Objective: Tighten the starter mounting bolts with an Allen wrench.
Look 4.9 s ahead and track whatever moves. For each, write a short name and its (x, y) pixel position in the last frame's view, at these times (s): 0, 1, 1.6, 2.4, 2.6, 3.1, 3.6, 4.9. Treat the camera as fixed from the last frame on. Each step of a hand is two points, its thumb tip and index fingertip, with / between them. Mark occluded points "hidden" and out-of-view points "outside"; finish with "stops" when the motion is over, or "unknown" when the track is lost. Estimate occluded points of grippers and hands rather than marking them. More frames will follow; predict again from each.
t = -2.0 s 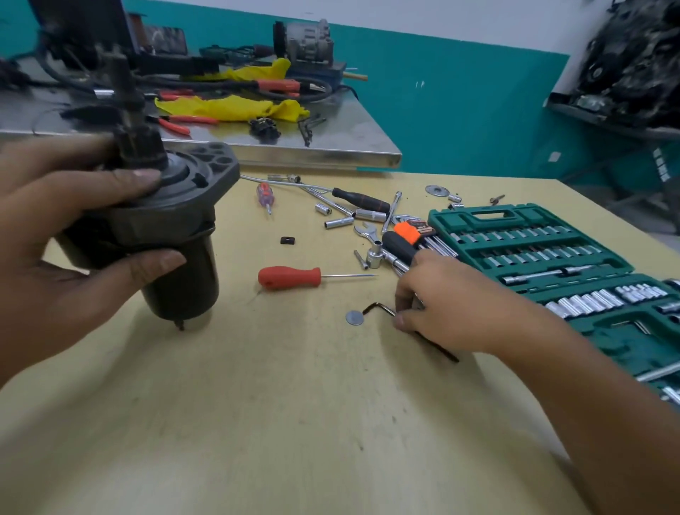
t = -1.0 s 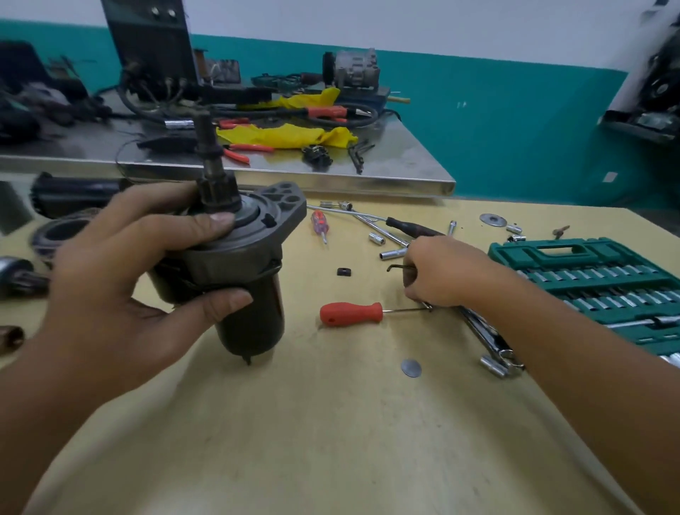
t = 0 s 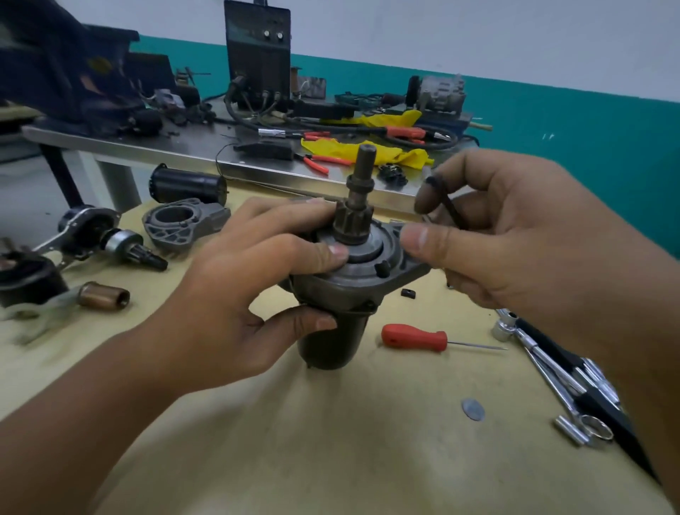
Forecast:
black and gray starter motor: (342, 285) (320, 266) (328, 276) (341, 282) (353, 292) (368, 299) (386, 303) (393, 292)
black L-shaped Allen wrench: (455, 214) (405, 177) (410, 220) (423, 309) (441, 335) (449, 381) (638, 154) (437, 179)
left hand: (335, 308)/(335, 245) (311, 286)/(317, 212) (321, 299)/(331, 222) (338, 302)/(341, 226) (355, 312)/(358, 240) (348, 326)/(362, 243) (384, 332)/(393, 248) (415, 325)/(405, 227)
right hand: (410, 234)/(416, 215) (318, 183)/(341, 180) (358, 238)/(346, 225) (368, 288)/(384, 232) (390, 293)/(405, 248) (425, 300)/(431, 253) (512, 141)/(479, 212) (416, 217)/(407, 202)

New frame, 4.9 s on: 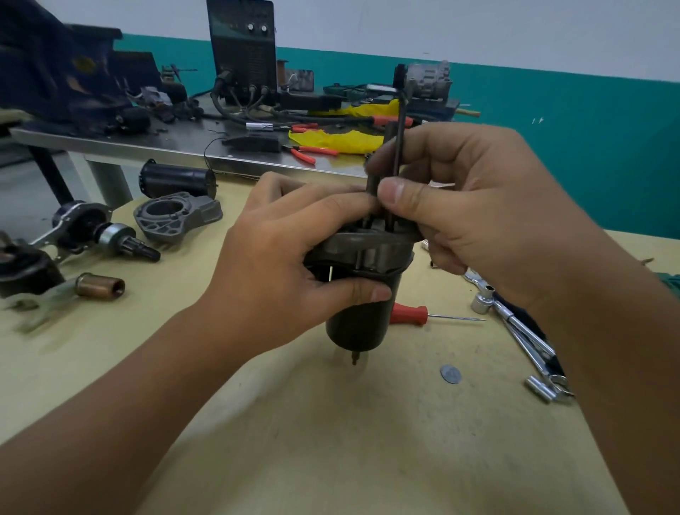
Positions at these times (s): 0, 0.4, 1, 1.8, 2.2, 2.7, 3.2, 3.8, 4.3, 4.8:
black and gray starter motor: (367, 263) (368, 263) (370, 269) (368, 272) (368, 267) (363, 252) (366, 247) (369, 253) (377, 259) (380, 253)
black L-shaped Allen wrench: (398, 154) (407, 158) (434, 129) (383, 125) (395, 129) (374, 109) (382, 113) (376, 110) (394, 103) (409, 118)
left hand: (387, 292)/(376, 202) (384, 289)/(365, 202) (378, 306)/(363, 212) (365, 299)/(359, 220) (368, 281)/(361, 210) (369, 267)/(362, 194) (373, 267)/(368, 179) (371, 262)/(377, 195) (377, 279)/(387, 190) (376, 266)/(392, 194)
right hand: (382, 191)/(372, 177) (379, 200)/(394, 128) (399, 141)/(412, 141) (344, 155)/(365, 158) (359, 143)/(373, 119) (337, 129)/(379, 136) (337, 136)/(376, 146) (349, 138)/(387, 142) (374, 118)/(378, 113) (398, 81)/(389, 11)

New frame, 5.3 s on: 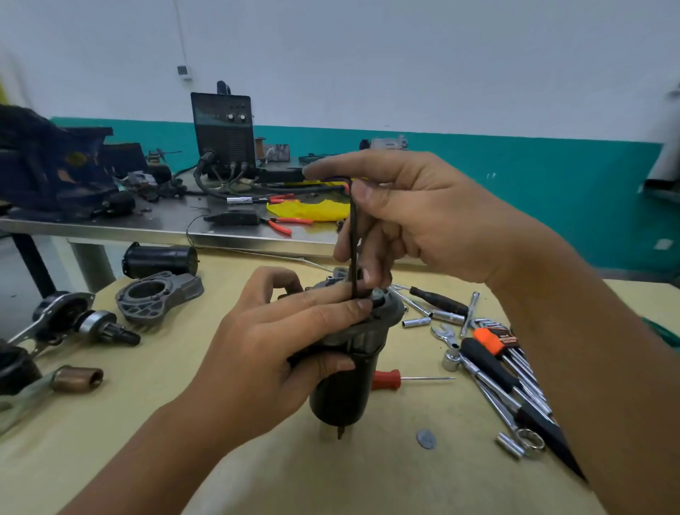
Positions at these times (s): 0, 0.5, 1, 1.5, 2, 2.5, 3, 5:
black and gray starter motor: (352, 342) (346, 339) (344, 330) (378, 311) (393, 308) (305, 330) (278, 369) (268, 394)
black L-shaped Allen wrench: (354, 234) (354, 237) (348, 226) (409, 227) (454, 251) (392, 298) (364, 324) (367, 386)
left hand: (349, 349)/(361, 292) (338, 352)/(349, 297) (334, 340)/(340, 290) (373, 324)/(384, 269) (396, 326)/(386, 277) (301, 331)/(308, 288) (283, 371)/(300, 309) (276, 406)/(306, 323)
right hand: (352, 188)/(307, 174) (356, 187)/(385, 188) (367, 159)/(350, 176) (400, 158)/(413, 157) (465, 201)/(458, 199) (420, 287)/(410, 270) (390, 295)/(395, 306) (393, 366)/(380, 378)

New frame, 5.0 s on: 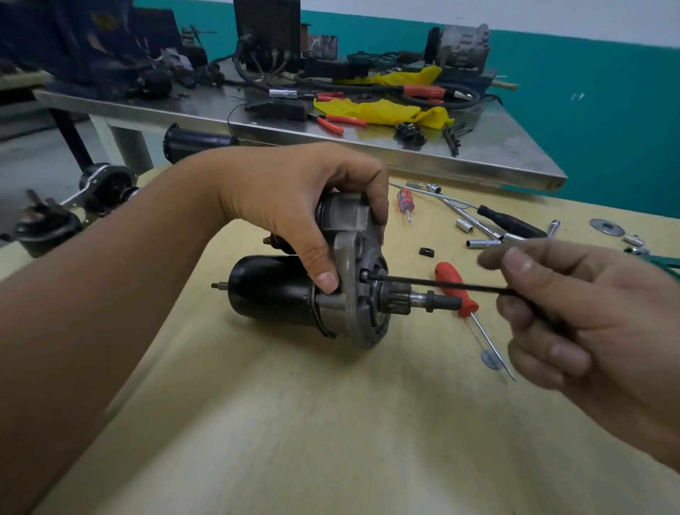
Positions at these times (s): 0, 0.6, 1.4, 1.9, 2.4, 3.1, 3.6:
black L-shaped Allen wrench: (467, 287) (449, 272) (452, 272) (452, 266) (449, 275) hidden hidden
left hand: (343, 297)/(374, 218) (312, 338)/(344, 186) (309, 330)/(347, 183) (306, 330)/(344, 184) (308, 326)/(342, 183) (318, 325)/(368, 203) (318, 323)/(368, 201)
right hand: (519, 263)/(481, 280) (494, 266)/(542, 349) (523, 275)/(477, 254) (526, 262)/(480, 244) (499, 271)/(512, 326) unknown

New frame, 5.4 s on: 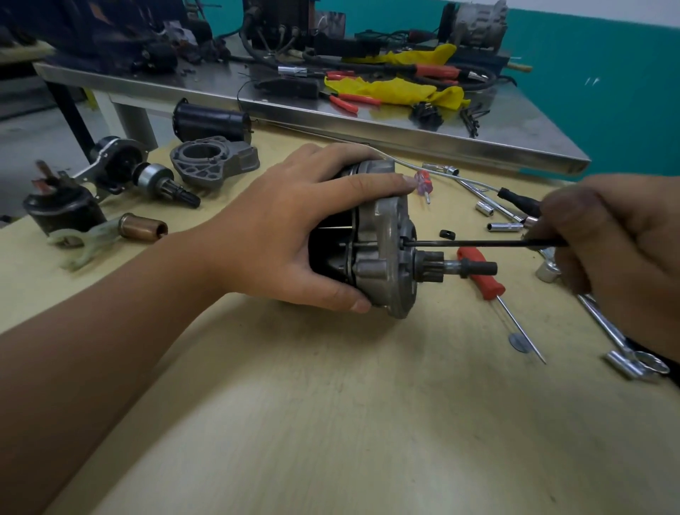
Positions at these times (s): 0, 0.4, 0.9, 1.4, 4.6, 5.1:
black and gray starter motor: (365, 244) (366, 247) (367, 254) (366, 244) hidden (345, 356)
black L-shaped Allen wrench: (497, 243) (498, 236) (490, 245) (495, 251) hidden (464, 359)
left hand: (370, 300)/(402, 182) (363, 313)/(405, 176) (368, 304)/(409, 218) (366, 305)/(403, 214) unknown
right hand: (557, 189)/(520, 238) (581, 204)/(522, 213) (555, 237)/(565, 294) (580, 227)/(527, 247) unknown

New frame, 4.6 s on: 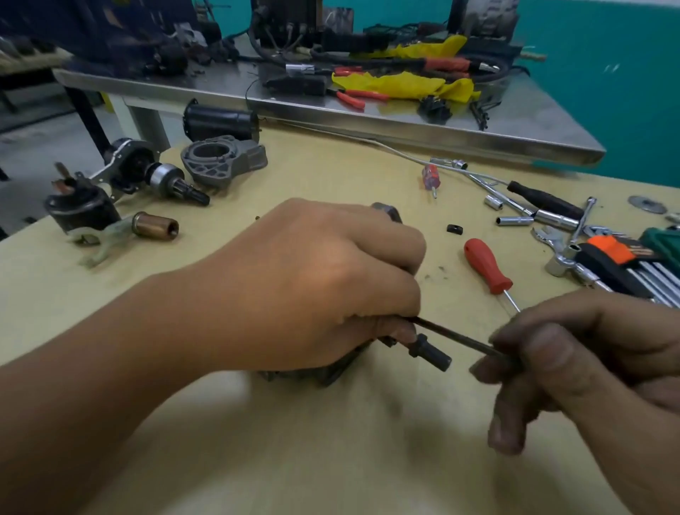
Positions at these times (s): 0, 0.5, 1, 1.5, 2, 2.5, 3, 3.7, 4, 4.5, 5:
black and gray starter motor: hidden (347, 347) (345, 347) (352, 346) (336, 324) (309, 321) (303, 316) stops
black L-shaped Allen wrench: hidden (461, 348) (475, 359) (473, 385) (454, 363) (435, 345) (424, 334) (441, 316) (425, 314) (423, 332) (423, 330)

